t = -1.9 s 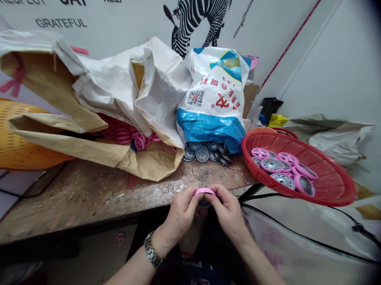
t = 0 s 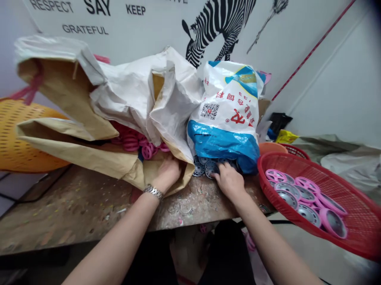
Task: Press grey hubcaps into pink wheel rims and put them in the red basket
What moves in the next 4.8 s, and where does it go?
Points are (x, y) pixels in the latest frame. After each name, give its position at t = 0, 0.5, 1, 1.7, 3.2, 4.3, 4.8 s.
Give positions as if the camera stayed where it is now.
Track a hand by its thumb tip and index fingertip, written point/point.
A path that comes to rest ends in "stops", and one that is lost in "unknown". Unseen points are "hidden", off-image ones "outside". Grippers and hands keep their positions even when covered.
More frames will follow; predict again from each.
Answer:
pink wheel rim: hidden hidden (175, 188) (198, 202) (205, 214) (318, 206) (318, 206)
grey hubcap: hidden (214, 175) (210, 191) (202, 205) (205, 214) (319, 206) (319, 206)
right hand: (214, 173)/(216, 167) (215, 173)/(217, 175) (212, 188)/(216, 193) (207, 200)/(210, 203) (208, 209)/(207, 210) (268, 181)/(264, 174) (211, 169)/(213, 165)

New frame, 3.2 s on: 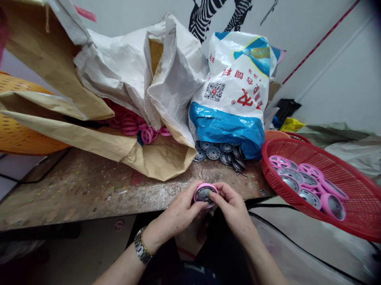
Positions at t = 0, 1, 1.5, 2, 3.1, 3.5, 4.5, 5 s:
pink wheel rim: (205, 196) (327, 188) (327, 188) (327, 188) (327, 188) (327, 188) (327, 188) hidden
grey hubcap: (205, 196) (326, 188) (326, 188) (326, 188) (326, 188) (326, 188) (326, 188) hidden
pink wheel rim: hidden hidden hidden (180, 151) (196, 184) (198, 191) (240, 185) (315, 178)
grey hubcap: hidden hidden hidden (215, 161) (197, 185) (198, 194) (240, 185) (316, 177)
left hand: (206, 202)/(210, 188) (175, 164)/(178, 160) (185, 146)/(184, 140) (177, 152)/(182, 150) (194, 188)/(195, 186) (198, 189)/(198, 194) (216, 201)/(213, 173) (184, 175)/(186, 170)
right hand: (208, 192)/(207, 192) (272, 165)/(268, 158) (212, 155)/(214, 151) (215, 158)/(219, 165) (199, 182)/(204, 177) (199, 191)/(200, 189) (244, 188)/(242, 179) (278, 174)/(274, 165)

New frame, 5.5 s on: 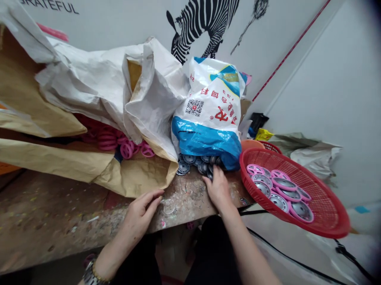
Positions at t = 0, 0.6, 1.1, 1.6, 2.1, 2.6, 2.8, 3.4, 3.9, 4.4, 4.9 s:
pink wheel rim: hidden hidden hidden hidden hidden hidden hidden (152, 174) (169, 214) (174, 221) (179, 232)
grey hubcap: hidden hidden hidden (211, 174) (204, 180) (199, 205) (194, 213) (197, 214) (182, 212) (183, 218) (180, 234)
left hand: (161, 199)/(164, 193) (159, 199)/(164, 195) (159, 200)/(164, 196) (159, 201)/(164, 196) (179, 199)/(181, 189) (156, 172)/(158, 168) (149, 153)/(151, 148) (146, 180)/(152, 179) (159, 228)/(173, 219) (175, 231)/(179, 219) (176, 236)/(184, 229)
right hand: (205, 176)/(212, 164) (211, 178)/(208, 170) (196, 181)/(195, 174) (216, 173)/(210, 171) (208, 179)/(204, 181) (202, 204)/(202, 204) (197, 213)/(197, 213) (200, 213)/(197, 217) (187, 208)/(185, 210) (186, 216)/(190, 214) (181, 230)/(180, 224)

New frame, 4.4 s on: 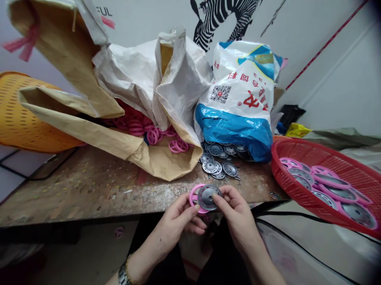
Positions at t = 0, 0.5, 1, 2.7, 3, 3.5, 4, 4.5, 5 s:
pink wheel rim: (200, 199) (205, 210) (207, 212) hidden hidden hidden hidden hidden hidden
grey hubcap: (209, 197) (205, 211) (207, 216) hidden hidden hidden hidden hidden hidden
pink wheel rim: hidden hidden hidden hidden hidden (178, 179) (187, 193) (190, 193) (194, 200)
grey hubcap: hidden hidden hidden hidden hidden hidden (211, 164) (216, 162) (205, 195)
left hand: (202, 206)/(203, 199) (202, 212)/(208, 209) (204, 213)/(211, 211) unknown
right hand: (213, 195)/(216, 196) (207, 207)/(205, 203) (208, 209)/(206, 210) (281, 190)/(276, 181) (224, 174)/(222, 167) (208, 168)/(215, 163) (212, 164)/(215, 161) (220, 155)/(222, 160) (209, 184)/(213, 191)

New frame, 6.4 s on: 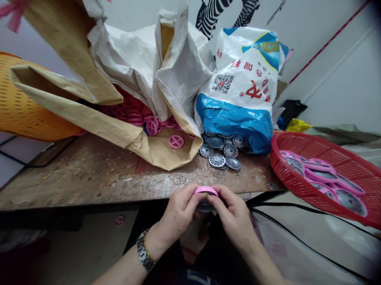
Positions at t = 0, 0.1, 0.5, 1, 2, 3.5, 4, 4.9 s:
pink wheel rim: (205, 197) (206, 198) (206, 197) (208, 200) (210, 202) (217, 204) (219, 205) (243, 197)
grey hubcap: (205, 203) (206, 204) (206, 198) (208, 201) (210, 203) (217, 205) (219, 206) (243, 197)
left hand: (204, 192)/(205, 201) (205, 192)/(206, 200) (208, 203)/(209, 194) (206, 204)/(208, 204) (209, 211)/(209, 190) outside outside unknown
right hand: (207, 195)/(204, 198) (209, 194)/(204, 197) (209, 195)/(204, 192) (209, 199)/(206, 199) (214, 203)/(210, 201) (221, 205)/(218, 202) (223, 205)/(219, 202) (249, 199)/(243, 193)

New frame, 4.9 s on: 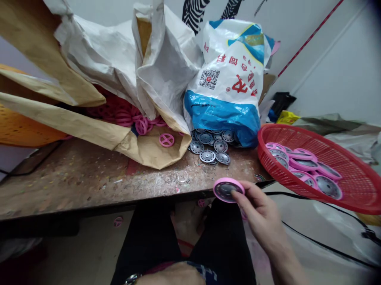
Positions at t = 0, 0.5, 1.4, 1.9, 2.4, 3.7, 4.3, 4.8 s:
pink wheel rim: (167, 140) (167, 140) (166, 153) (165, 163) (182, 184) (191, 187) (194, 193) (199, 194)
grey hubcap: (207, 156) (207, 156) (206, 157) (208, 154) (201, 172) (208, 185) (202, 190) (200, 196)

